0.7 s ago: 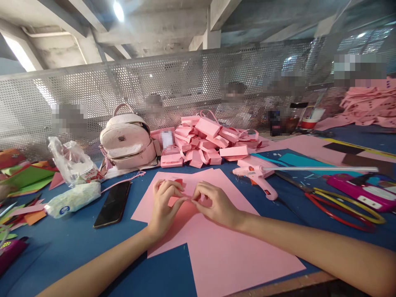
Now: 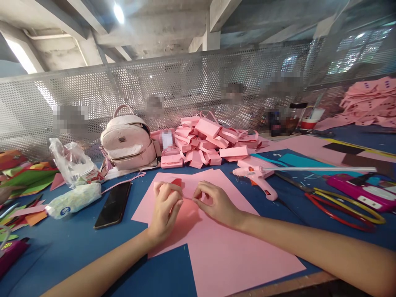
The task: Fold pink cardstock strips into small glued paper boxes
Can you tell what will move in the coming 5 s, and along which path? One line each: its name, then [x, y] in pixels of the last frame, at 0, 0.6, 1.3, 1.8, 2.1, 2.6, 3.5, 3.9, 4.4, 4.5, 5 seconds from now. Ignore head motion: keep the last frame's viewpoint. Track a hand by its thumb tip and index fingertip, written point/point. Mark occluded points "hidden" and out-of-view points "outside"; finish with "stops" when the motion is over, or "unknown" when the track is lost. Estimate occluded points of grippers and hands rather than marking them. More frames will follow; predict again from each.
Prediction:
folded pink cardstock box piece: [185, 195] [181, 192] [181, 192] [186, 193] [187, 196] [187, 194] [185, 193] [185, 201] [183, 199] [181, 201] [184, 204]
left hand: [179, 197]/[182, 206] outside unknown
right hand: [195, 198]/[199, 201] [198, 200]/[200, 202] [198, 199]/[200, 202] [198, 200]/[200, 204] [196, 203]/[201, 207] [198, 189]/[206, 198] [197, 185]/[195, 191] [196, 188]/[198, 196] [198, 184]/[198, 190] [197, 185]/[196, 186] [200, 180]/[206, 191]

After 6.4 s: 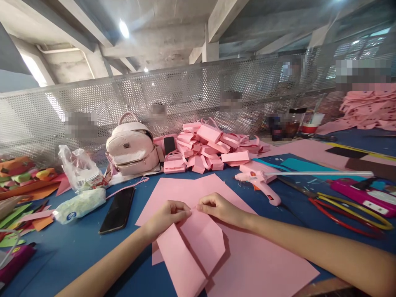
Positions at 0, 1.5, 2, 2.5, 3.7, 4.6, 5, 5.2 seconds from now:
folded pink cardstock box piece: [192, 246] [189, 242] [196, 253] [200, 255] [197, 246] [199, 252] stops
left hand: [195, 210]/[192, 220] [189, 206]/[186, 215] [197, 212]/[194, 216] [196, 227]/[197, 216] [196, 213]/[187, 225] [199, 218]/[185, 229] [199, 220]/[194, 230] [198, 217]/[193, 227]
right hand: [195, 208]/[213, 212] [210, 218]/[195, 212] [201, 225]/[198, 219] [201, 227]/[199, 217] [197, 210]/[197, 203] [206, 216]/[193, 217] [206, 216]/[197, 217] [203, 213]/[196, 214]

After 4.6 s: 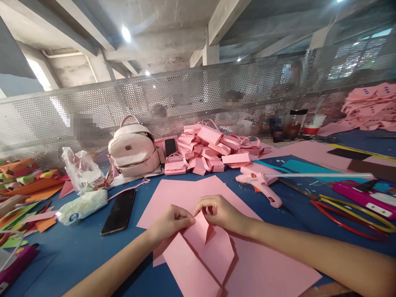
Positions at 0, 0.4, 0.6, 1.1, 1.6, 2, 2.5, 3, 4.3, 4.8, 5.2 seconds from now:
folded pink cardstock box piece: [200, 254] [199, 255] [198, 254] [195, 248] [195, 251] [196, 250] [190, 230] [190, 228] [193, 220] [193, 223] [192, 218]
left hand: [199, 220]/[186, 231] [199, 221]/[195, 231] [198, 218]/[193, 229] [194, 210]/[192, 223] [196, 213]/[193, 223] [199, 218]/[193, 208] [186, 197]/[183, 203] [183, 198]/[185, 194] [183, 196]/[185, 208] [184, 197]/[183, 209] [178, 198]/[184, 198]
right hand: [207, 217]/[193, 218] [206, 217]/[197, 218] [203, 215]/[196, 216] [197, 211]/[199, 213] [206, 222]/[202, 221] [198, 216]/[195, 216] [198, 202]/[206, 209] [199, 202]/[212, 207] [202, 195]/[199, 185] [185, 190]/[182, 193] [185, 184]/[188, 191]

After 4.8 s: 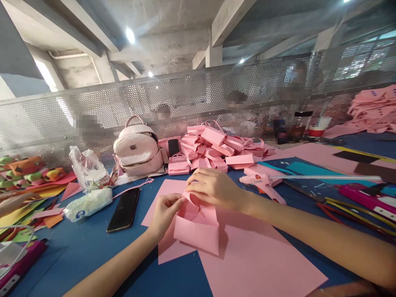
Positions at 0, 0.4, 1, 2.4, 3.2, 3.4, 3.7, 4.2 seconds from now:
left hand: [189, 197]/[188, 209] [183, 197]/[189, 198] [184, 199]/[185, 186] [182, 192]/[180, 189] [183, 197]/[189, 192] [186, 201]/[192, 194] [190, 194]/[187, 199] [188, 196]/[185, 207]
right hand: [191, 190]/[187, 193] [190, 184]/[194, 191] [188, 187]/[190, 189] [191, 188]/[190, 185] [188, 189]/[188, 195] [188, 189]/[189, 196] [188, 192]/[188, 195] [187, 191]/[190, 192]

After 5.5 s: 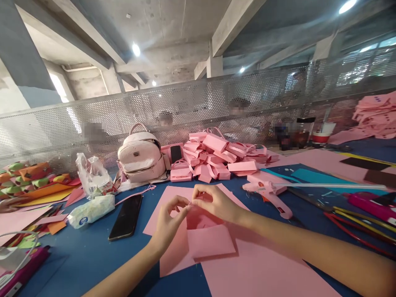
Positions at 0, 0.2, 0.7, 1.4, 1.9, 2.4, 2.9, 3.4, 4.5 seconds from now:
folded pink cardstock box piece: [208, 229] [207, 232] [205, 235] [200, 235] [203, 236] [202, 232] [208, 236] [208, 240] [205, 238]
left hand: [190, 202]/[189, 206] [189, 205]/[187, 216] [189, 206]/[185, 217] [187, 202]/[187, 212] [186, 205]/[181, 217] [187, 205]/[187, 211] [193, 211]/[191, 211] [194, 212]/[193, 214] [189, 206]/[190, 214]

